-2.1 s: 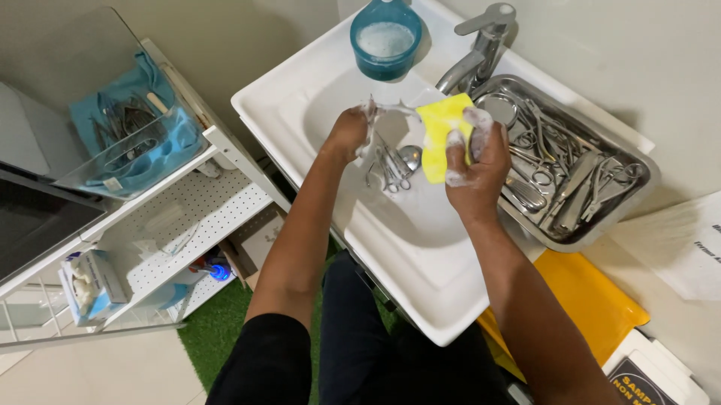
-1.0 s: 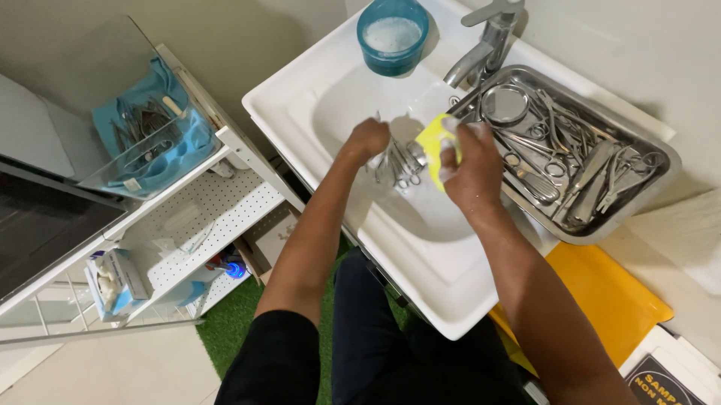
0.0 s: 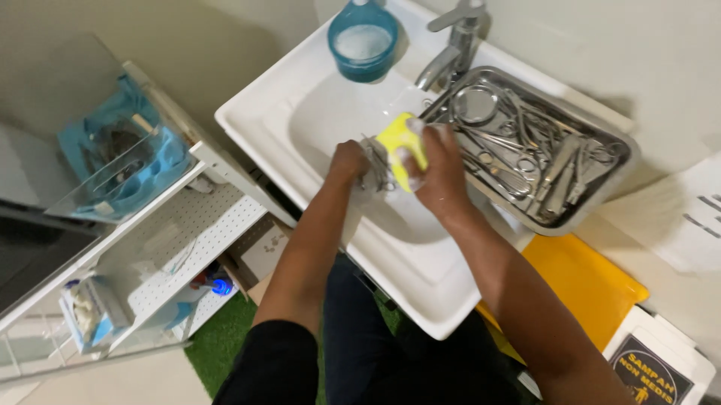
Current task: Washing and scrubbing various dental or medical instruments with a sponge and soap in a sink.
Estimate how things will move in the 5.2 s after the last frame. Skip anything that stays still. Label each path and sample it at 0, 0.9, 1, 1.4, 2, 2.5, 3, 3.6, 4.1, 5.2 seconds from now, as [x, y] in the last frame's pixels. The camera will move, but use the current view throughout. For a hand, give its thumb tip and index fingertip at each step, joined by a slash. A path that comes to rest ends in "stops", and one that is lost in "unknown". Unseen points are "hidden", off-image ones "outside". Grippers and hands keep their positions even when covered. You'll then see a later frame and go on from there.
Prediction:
yellow sponge: [401, 146] [376, 164] [374, 163] [387, 172] [383, 160] [390, 134] [394, 131] [401, 124] [392, 92] [393, 140]
thin metal dental probe: hidden hidden hidden [434, 94] [358, 174] [373, 171] [376, 171] [377, 164] [378, 152] [375, 172]
left hand: [361, 160]/[358, 159] [441, 125]/[432, 113] [442, 126]/[432, 115] [425, 116]/[424, 110] [363, 163]/[370, 149] [365, 184]/[375, 172] [368, 185]/[379, 171] [365, 186]/[376, 168] [366, 182]/[373, 164] [369, 183]/[380, 169]
right hand: [408, 150]/[413, 122] [386, 171]/[389, 171] [387, 173]/[389, 170] [403, 187]/[393, 165] [388, 146]/[388, 120] [403, 117]/[406, 66] [401, 88]/[397, 88] [399, 100]/[396, 86] [401, 101]/[409, 63] [391, 150]/[397, 113]

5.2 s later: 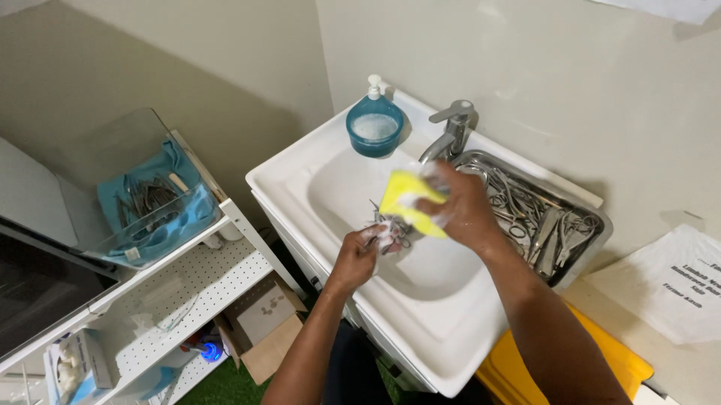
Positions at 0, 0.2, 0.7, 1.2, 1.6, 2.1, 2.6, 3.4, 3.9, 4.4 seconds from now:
yellow sponge: [412, 202] [416, 209] [428, 173] [407, 193] [411, 190] [399, 194] [385, 210] [394, 199] [393, 220] [392, 220]
thin metal dental probe: [390, 231] [389, 232] [387, 221] [389, 236] [395, 231] [388, 234] [374, 240] [376, 209] [378, 201] [376, 200]
left hand: [385, 240]/[394, 228] [384, 239]/[393, 226] [380, 241]/[389, 225] [384, 244]/[399, 235] [386, 247]/[404, 239] [388, 241]/[400, 234] [379, 234]/[389, 223] [378, 222]/[383, 208] [373, 197]/[382, 199] [377, 199]/[385, 195]
right hand: [410, 211]/[417, 182] [426, 198]/[429, 173] [426, 177]/[432, 164] [417, 200]/[413, 174] [417, 207]/[409, 175] [412, 198]/[410, 189] [409, 211]/[401, 205] [404, 214]/[399, 188] [410, 233]/[393, 207] [407, 238]/[396, 214]

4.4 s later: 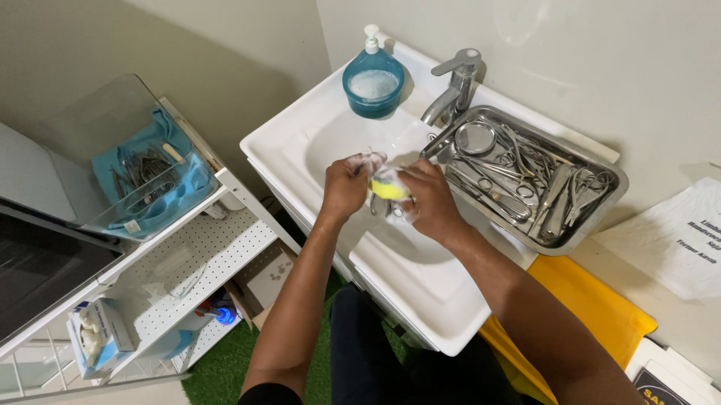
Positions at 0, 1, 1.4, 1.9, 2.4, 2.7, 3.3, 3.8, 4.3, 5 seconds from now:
yellow sponge: [389, 187] [410, 199] [394, 202] [415, 167] [414, 165] [417, 163] [391, 190] [420, 186] [553, 133] [587, 111]
thin metal dental probe: [372, 166] [371, 167] [371, 168] [380, 184] [379, 192] [380, 192] hidden hidden hidden hidden
left hand: [373, 165]/[381, 160] [343, 143]/[352, 135] [357, 144]/[364, 142] [376, 168]/[368, 173] [371, 194]/[366, 190] [376, 188]/[368, 188] [356, 134]/[357, 132] [444, 127]/[445, 120] [481, 192]/[488, 178] [500, 192]/[516, 184]
right hand: [405, 205]/[392, 181] [416, 195]/[402, 172] [407, 206]/[389, 186] [427, 179]/[421, 153] [423, 180]/[425, 160] [425, 179]/[429, 153] [407, 200]/[403, 170] [416, 186]/[427, 165] [573, 137]/[567, 120] [601, 113]/[609, 104]

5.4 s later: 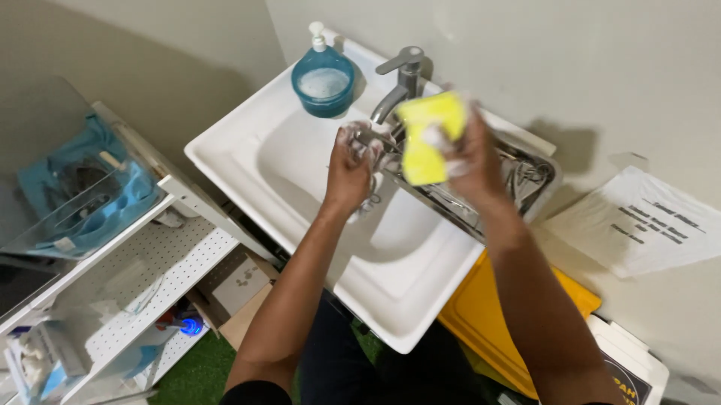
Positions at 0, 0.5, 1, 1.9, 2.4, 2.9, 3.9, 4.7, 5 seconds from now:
yellow sponge: [429, 135] [379, 119] [301, 200] [352, 171] [315, 188] [344, 160] [346, 176] [376, 154] [378, 154]
slender metal dental instrument: [372, 137] [324, 152] [302, 167] [308, 169] [323, 163] [316, 171] [326, 191] [338, 184] [335, 192]
left hand: [379, 144]/[371, 125] [301, 174]/[304, 170] [280, 176]/[305, 158] [300, 164]/[311, 150] [298, 172]/[331, 154] [317, 169]/[328, 163] [340, 200]/[338, 170] [335, 188]/[333, 191] [332, 203]/[324, 199]
right hand: [436, 131]/[451, 92] [382, 127]/[397, 108] [330, 215]/[309, 192] [362, 174]/[347, 150] [337, 196]/[319, 174] [356, 165]/[348, 140] [355, 164]/[346, 140] [383, 161]/[389, 139] [384, 159]/[392, 138]

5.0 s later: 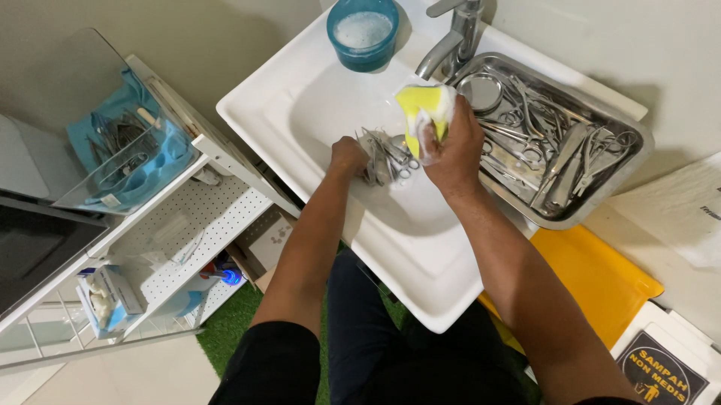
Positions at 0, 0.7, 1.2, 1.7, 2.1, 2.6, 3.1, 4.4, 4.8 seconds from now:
yellow sponge: [422, 114] [393, 140] [366, 166] [368, 163] [363, 173] [487, 236] [609, 121] [394, 122] [373, 114]
thick-handled steel dental elevator: [569, 147] [569, 147] [569, 147] [569, 147] [559, 127] [549, 131] [539, 113] [366, 113] [370, 120]
left hand: [364, 165]/[356, 160] [345, 110]/[348, 109] [517, 150]/[516, 147] [544, 158]/[524, 129] [536, 153]/[527, 126] [516, 140]/[519, 145] [510, 153]/[523, 123] [369, 132]/[400, 133] [355, 135]/[371, 106]
right hand: [429, 121]/[440, 94] [394, 149]/[404, 119] [373, 176]/[371, 151] [376, 178]/[374, 153] [373, 187]/[372, 161] [510, 226]/[482, 218] [636, 105]/[634, 90] [377, 166]/[384, 119] [385, 192]/[383, 143]

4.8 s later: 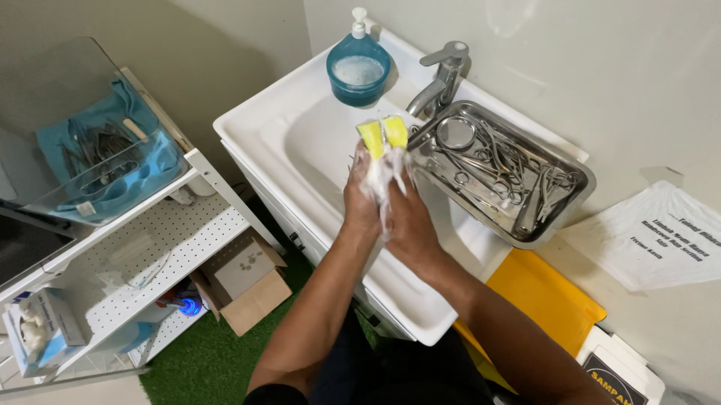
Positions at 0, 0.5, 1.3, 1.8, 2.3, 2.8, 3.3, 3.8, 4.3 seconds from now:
yellow sponge: [382, 137] [391, 174] [401, 169] [419, 151] [444, 129] [434, 115] [441, 107] [439, 109] [458, 99]
thick-handled steel dental elevator: [383, 141] [392, 152] [405, 167] [411, 156] [393, 153] [406, 175] [407, 169] [398, 163] [409, 174]
left hand: [365, 154]/[378, 131] [384, 179]/[390, 162] [394, 189]/[395, 161] [413, 178]/[416, 172] [396, 181]/[400, 171] [399, 198]/[400, 183] [400, 199]/[394, 182] [392, 194]/[392, 174] [382, 192]/[397, 179]
right hand: [387, 207]/[390, 162] [398, 160]/[414, 113] [409, 156]/[403, 157] [425, 149]/[424, 128] [451, 120]/[463, 102] [437, 111]/[437, 79] [446, 104]/[456, 72] [445, 101]/[450, 66] [465, 88]/[471, 59]

